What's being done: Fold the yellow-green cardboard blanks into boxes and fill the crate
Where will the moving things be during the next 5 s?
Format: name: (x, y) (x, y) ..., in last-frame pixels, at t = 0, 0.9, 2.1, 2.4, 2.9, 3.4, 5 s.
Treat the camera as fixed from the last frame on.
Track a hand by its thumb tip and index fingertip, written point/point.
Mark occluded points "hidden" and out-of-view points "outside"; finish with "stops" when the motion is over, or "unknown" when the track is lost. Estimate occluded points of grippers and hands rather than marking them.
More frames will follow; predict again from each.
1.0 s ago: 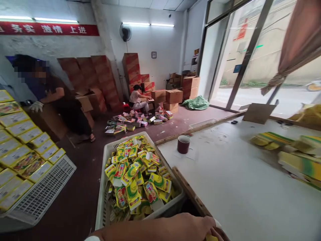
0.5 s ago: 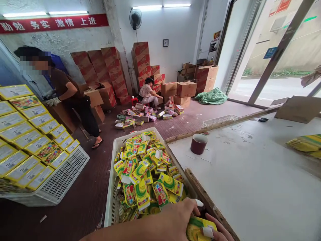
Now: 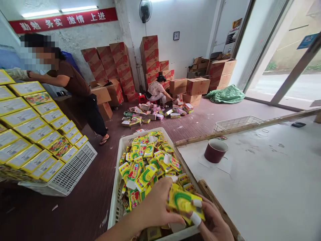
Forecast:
white plastic crate of yellow-green boxes: (149, 177) (155, 187) (153, 174) (154, 177) (152, 183) (153, 184) (135, 173)
small yellow-green cardboard box: (186, 203) (181, 191) (181, 191) (181, 191) (181, 191) (181, 191) hidden
left hand: (184, 223)/(176, 185) (117, 191)/(118, 180) (149, 240)/(145, 238) (147, 203)/(140, 189) (153, 178)/(145, 164) (148, 155)/(142, 148) (89, 199)/(88, 200)
right hand: (192, 213)/(190, 202) (192, 221)/(188, 215) (186, 214)/(187, 209) (185, 219)/(188, 213) (188, 220)/(186, 217) (188, 220)/(183, 215) outside

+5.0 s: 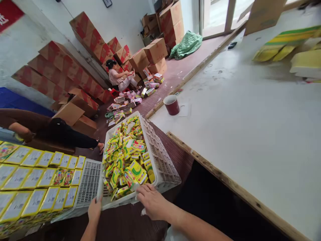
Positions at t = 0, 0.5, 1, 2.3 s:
white plastic crate of yellow-green boxes: (129, 159) (126, 160) (121, 169) (121, 168)
right hand: (142, 211)/(137, 201) (151, 174)/(150, 167) (152, 199)/(148, 193) (186, 190)/(184, 182)

